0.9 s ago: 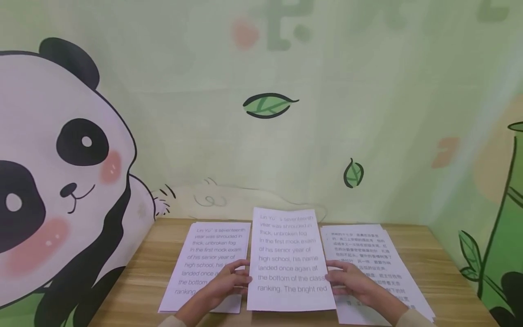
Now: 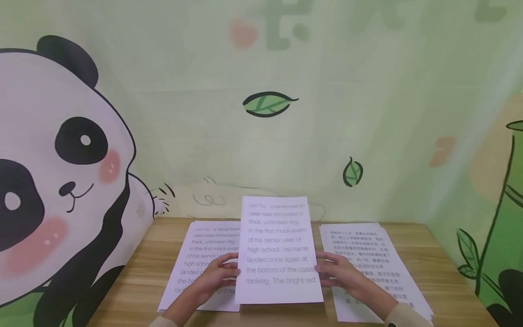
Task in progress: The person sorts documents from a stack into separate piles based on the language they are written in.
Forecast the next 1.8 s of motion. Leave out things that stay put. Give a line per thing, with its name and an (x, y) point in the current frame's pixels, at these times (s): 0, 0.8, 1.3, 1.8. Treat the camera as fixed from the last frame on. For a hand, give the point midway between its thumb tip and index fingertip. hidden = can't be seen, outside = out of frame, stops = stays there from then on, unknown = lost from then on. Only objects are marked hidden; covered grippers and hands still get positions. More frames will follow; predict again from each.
white sheet with English text: (277, 248) (236, 243) (216, 249) (210, 262)
left hand: (239, 255) (203, 248) (183, 253) (178, 261)
right hand: (307, 253) (268, 250) (246, 254) (239, 260)

